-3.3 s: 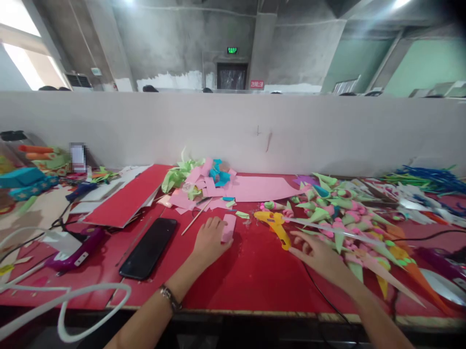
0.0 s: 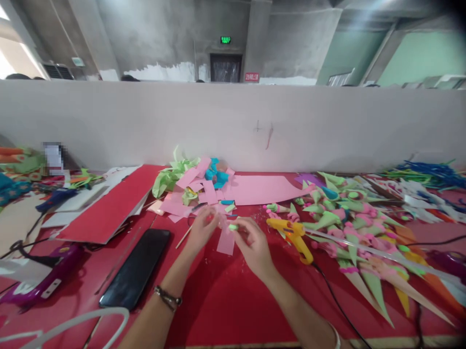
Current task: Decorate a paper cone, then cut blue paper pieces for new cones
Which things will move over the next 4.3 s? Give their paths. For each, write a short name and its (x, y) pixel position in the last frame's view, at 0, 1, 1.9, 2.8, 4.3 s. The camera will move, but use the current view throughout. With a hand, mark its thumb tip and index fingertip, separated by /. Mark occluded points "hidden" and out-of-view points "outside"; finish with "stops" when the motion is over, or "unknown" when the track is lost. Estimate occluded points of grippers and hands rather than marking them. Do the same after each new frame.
small clear plastic bag: (218, 218) (228, 226) (230, 227) hidden (176, 213)
left hand: (219, 214)/(218, 218) (229, 225)/(226, 223) (232, 230)/(231, 217) (186, 202)/(188, 193) (249, 197)/(249, 193)
right hand: (234, 231)/(230, 225) (234, 228)/(238, 224) (234, 233)/(236, 236) (255, 277)/(245, 279) (259, 282)/(250, 281)

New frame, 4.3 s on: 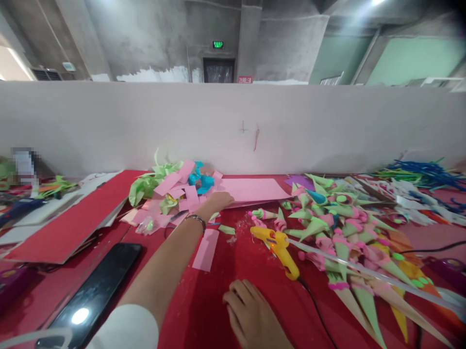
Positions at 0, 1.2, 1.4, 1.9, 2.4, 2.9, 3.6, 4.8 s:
blue paper sheet: hidden hidden hidden (262, 177) (256, 178) (232, 123) (191, 208) outside
large pink paper sheet: (251, 189) (252, 187) (252, 187) (251, 174) hidden hidden hidden hidden
left hand: (234, 203)/(234, 199) (246, 209)/(245, 198) (244, 207)/(244, 200) (241, 182)/(241, 185) (240, 175)/(235, 176) (192, 134)/(195, 143) (129, 209)/(138, 214) (107, 322)/(116, 294)
right hand: (237, 305)/(226, 305) (238, 300)/(226, 302) (236, 299)/(226, 302) (239, 296)/(228, 302) (236, 301)/(224, 302) (237, 304)/(224, 305) (245, 282)/(247, 246) (212, 305)/(200, 294)

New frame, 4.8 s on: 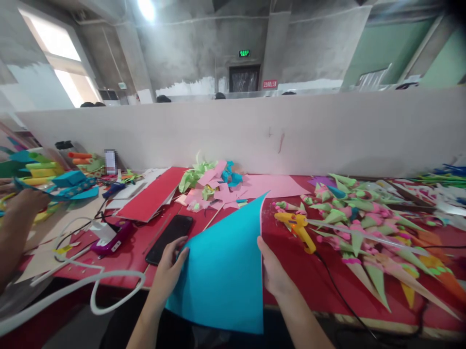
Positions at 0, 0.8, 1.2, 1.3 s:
blue paper sheet: (222, 271) (222, 277) (234, 278) (237, 277)
large pink paper sheet: hidden (266, 268) (287, 281) (285, 275)
left hand: (188, 246)/(186, 237) (185, 251)/(184, 240) (183, 265)/(190, 260) (187, 266)/(195, 261)
right hand: (254, 235)/(243, 237) (243, 240)/(238, 225) (251, 239)/(240, 221) (251, 234)/(239, 226)

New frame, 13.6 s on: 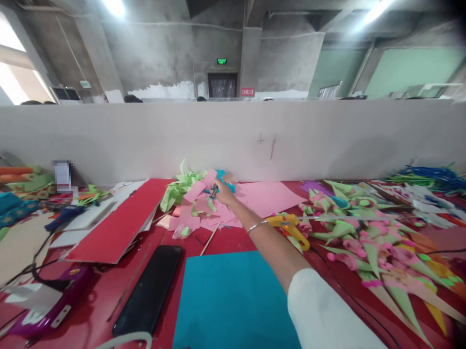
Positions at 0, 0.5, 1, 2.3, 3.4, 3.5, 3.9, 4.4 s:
pen: (213, 190) (226, 186) (256, 305) (243, 259) (242, 258) (243, 259) (242, 260) (241, 265)
right hand: (216, 192)/(214, 189) (215, 183)/(216, 188) (242, 321)/(231, 290) (231, 255)/(234, 257) (228, 254)/(225, 259) (227, 256)/(227, 260) (228, 256)/(233, 263) (227, 265)/(232, 272)

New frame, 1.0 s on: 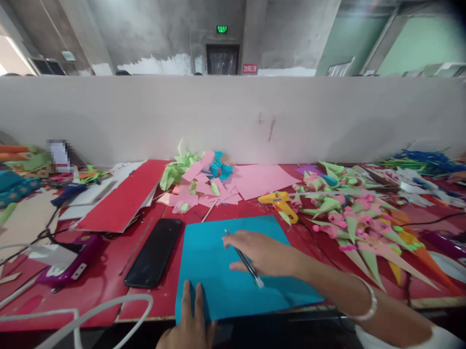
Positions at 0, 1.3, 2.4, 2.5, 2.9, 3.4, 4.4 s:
pen: (245, 260) (236, 229) (236, 228) (236, 228) (235, 229) (234, 232) (241, 246)
left hand: (199, 314)/(201, 287) (198, 267)/(199, 252) (198, 255)/(200, 250) (200, 245)/(202, 239) (199, 243)/(204, 231) stops
right hand: (232, 271)/(224, 250) (226, 225)/(228, 227) (222, 224)/(220, 229) (222, 226)/(222, 229) (223, 226)/(227, 232) (222, 233)/(226, 238) (226, 247)/(234, 258)

